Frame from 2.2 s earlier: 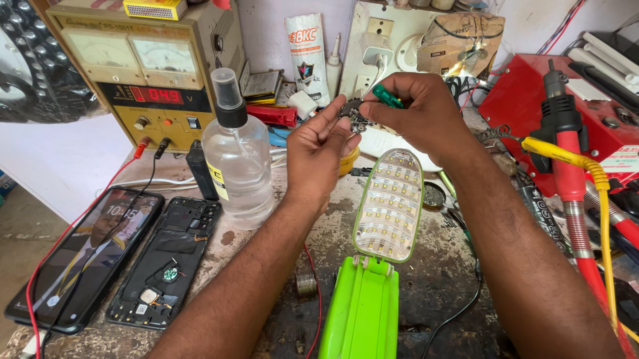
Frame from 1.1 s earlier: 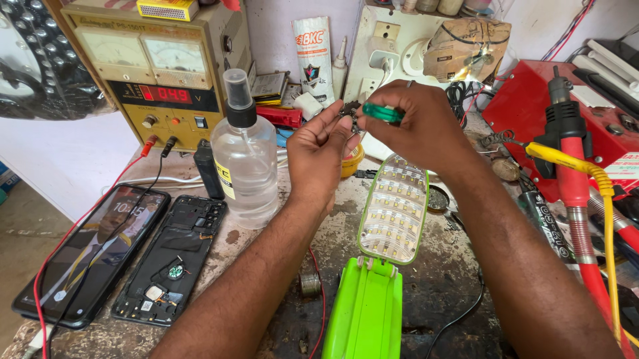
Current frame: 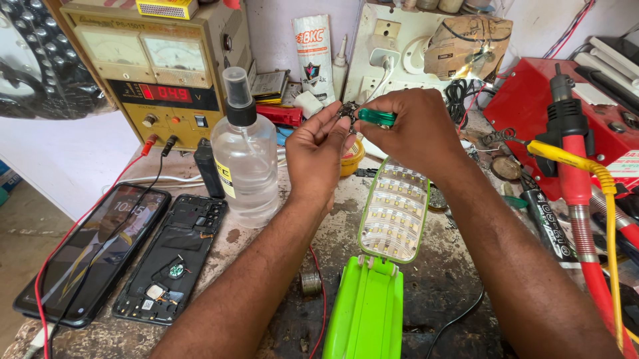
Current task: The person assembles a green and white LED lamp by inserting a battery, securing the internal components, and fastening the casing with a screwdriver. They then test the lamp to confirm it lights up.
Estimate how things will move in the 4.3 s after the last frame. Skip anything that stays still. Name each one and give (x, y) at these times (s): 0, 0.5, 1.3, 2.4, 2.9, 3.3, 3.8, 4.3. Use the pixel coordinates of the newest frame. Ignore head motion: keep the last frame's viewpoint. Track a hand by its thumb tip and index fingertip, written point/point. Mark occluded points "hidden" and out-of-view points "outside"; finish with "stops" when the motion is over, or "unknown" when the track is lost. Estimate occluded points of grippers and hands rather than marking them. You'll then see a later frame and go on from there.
green-handled screwdriver: (377, 117) (371, 116) (488, 54) (457, 134) (431, 153) (429, 151) (441, 141) (445, 138)
small magnet covered in screws: (348, 113) (347, 111) (390, 128) hidden hidden hidden hidden hidden
left hand: (345, 124)/(340, 104) (347, 124)/(338, 105) (391, 125)/(399, 118) (419, 177)/(418, 151) (413, 176)/(406, 148) (392, 155)/(392, 135) (400, 157)/(417, 151) (405, 156)/(420, 149)
right hand: (362, 128)/(365, 113) (360, 130)/(366, 113) (454, 60)/(455, 60) (429, 135)/(429, 128) (410, 158)/(407, 148) (410, 161)/(404, 150) (412, 157)/(410, 150) (418, 155)/(421, 148)

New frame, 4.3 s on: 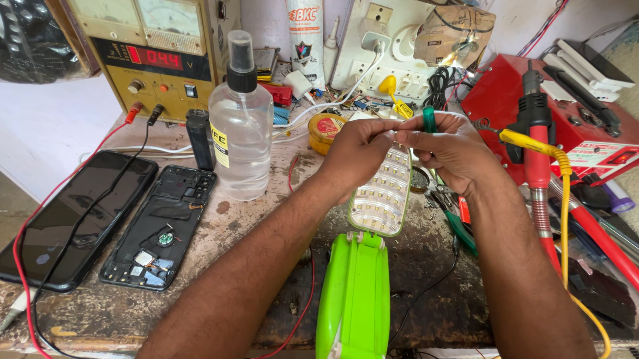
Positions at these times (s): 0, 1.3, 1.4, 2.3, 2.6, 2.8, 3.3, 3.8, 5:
green-handled screwdriver: (429, 122) (433, 114) (434, 114) (431, 109) (436, 108) (432, 111) (438, 107) stops
left hand: (393, 136)/(406, 131) (396, 147)/(405, 131) (399, 154)/(403, 133) (397, 153)/(389, 111) (397, 155)/(388, 114) (397, 150)/(387, 105) (398, 152)/(387, 106) (400, 154)/(392, 106) (402, 154)/(400, 117)
right hand: (404, 136)/(407, 130) (421, 120)/(454, 81) (419, 120)/(453, 78) (423, 115)/(436, 66) (424, 112)/(443, 57) (431, 117)/(447, 54) (427, 114)/(446, 56) (427, 113)/(437, 67) (438, 108)/(461, 55)

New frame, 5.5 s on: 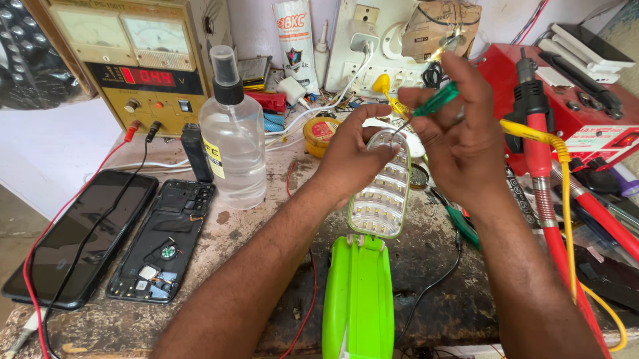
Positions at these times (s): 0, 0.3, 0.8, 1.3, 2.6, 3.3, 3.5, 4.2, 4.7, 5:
green and white LED lamp: (366, 242) (367, 243) (368, 245) (366, 235) (351, 232) (355, 231) (355, 230) (362, 215) stops
green-handled screwdriver: (427, 107) (431, 109) (441, 110) (470, 106) (406, 168) (400, 162) (409, 160) (456, 143) (456, 301) (469, 293)
left hand: (395, 153)/(389, 112) (393, 153)/(393, 112) (396, 155)/(395, 110) (387, 136)/(380, 101) (348, 99)/(349, 95) (348, 108)/(351, 94) (350, 103)/(351, 94) (373, 155)/(326, 116) (379, 261)/(351, 232) (376, 242)/(345, 229)
right hand: (420, 119)/(442, 73) (423, 123)/(447, 73) (416, 118)/(451, 81) (431, 111)/(499, 70) (366, 204)/(361, 143) (357, 173)/(354, 154) (360, 169)/(351, 155) (394, 147)/(404, 140) (376, 273)/(380, 234) (385, 263)/(385, 227)

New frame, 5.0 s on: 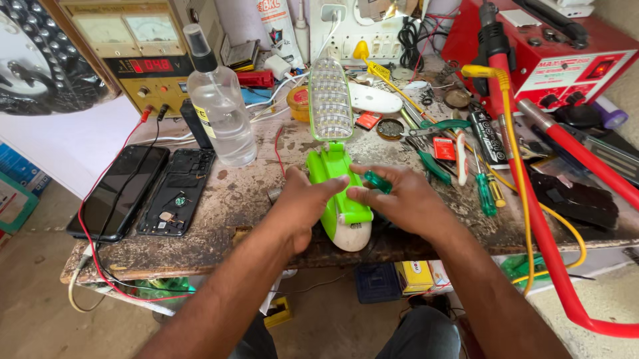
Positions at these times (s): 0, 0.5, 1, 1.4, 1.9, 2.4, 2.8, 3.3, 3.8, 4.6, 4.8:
green and white LED lamp: (334, 162) (346, 156) (355, 152) (350, 153) (350, 160) (329, 173) (327, 180) (331, 185) (339, 189) (338, 200) (342, 201)
green-handled screwdriver: (377, 182) (384, 184) (382, 185) (425, 170) (450, 174) stops
black rectangular battery: hidden hidden hidden (274, 181) (293, 185) (271, 191) (270, 192) (277, 193) (290, 197) (350, 232) (352, 232)
small circuit board with switch and red capacitor: hidden hidden hidden hidden hidden hidden hidden hidden (328, 185) (346, 187) (350, 174)
left hand: (344, 179)/(325, 177) (354, 175)/(323, 161) (355, 176)/(331, 146) (331, 176)/(350, 134) (351, 185)/(361, 151) (321, 201)/(335, 170) (319, 211)/(336, 184) (324, 222)/(340, 180) (311, 170)/(309, 170) (339, 216)/(333, 196) (338, 217)/(332, 195)
right hand: (354, 197)/(357, 170) (359, 188)/(358, 167) (355, 194)/(362, 167) (429, 183)/(420, 163) (442, 179)/(451, 170) (432, 166)/(443, 145) (395, 202)/(377, 164) (384, 205)/(381, 164) (335, 228)/(364, 180) (359, 202)/(354, 174) (359, 184)/(353, 163)

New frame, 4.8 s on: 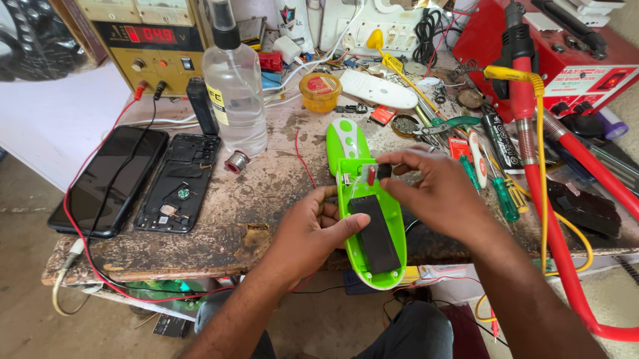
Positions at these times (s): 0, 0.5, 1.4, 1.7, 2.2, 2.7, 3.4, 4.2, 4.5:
black rectangular battery: (374, 234) (372, 242) (372, 242) (372, 242) (371, 242) (371, 242) (369, 232) (388, 225) (384, 230)
left hand: (363, 219)/(351, 194) (349, 190)/(329, 159) (359, 176)/(356, 163) (356, 171)/(358, 161) (366, 183)/(363, 167) (364, 178)/(361, 166) (341, 169)/(355, 161) (349, 171)/(360, 162) (346, 172)/(359, 163)
right hand: (385, 185)/(379, 162) (391, 171)/(383, 164) (387, 196)/(393, 179) (394, 172)/(393, 170) (395, 177)/(394, 174) (392, 176)/(390, 176) (358, 249)/(381, 223) (382, 238)/(394, 214) (380, 237)/(394, 213)

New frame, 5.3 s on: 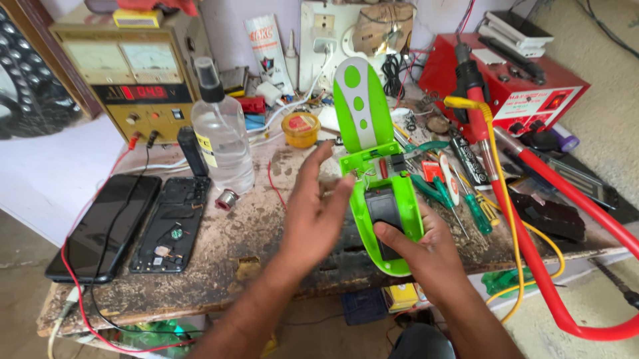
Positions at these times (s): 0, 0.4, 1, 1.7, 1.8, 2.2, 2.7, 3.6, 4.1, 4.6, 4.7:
green and white LED lamp: (373, 170) (355, 159) (323, 177) stops
black rectangular battery: (385, 219) (365, 206) hidden hidden hidden hidden hidden hidden hidden hidden hidden
small circuit board with switch and red capacitor: (390, 166) (368, 162) hidden hidden hidden hidden hidden hidden hidden hidden hidden
left hand: (350, 185)/(332, 149) (342, 191)/(330, 160) (298, 178)/(321, 171) (287, 159)/(321, 160) (288, 159)/(322, 159) (291, 160)/(322, 158) (293, 162)/(322, 161) (303, 162)/(324, 163) stops
right hand: (381, 230)/(382, 202) (359, 215)/(365, 194) (351, 226)/(359, 186) (354, 225)/(359, 186) (354, 224)/(360, 185) (353, 223)/(359, 185) (354, 224)/(358, 185) (354, 222)/(359, 185) stops

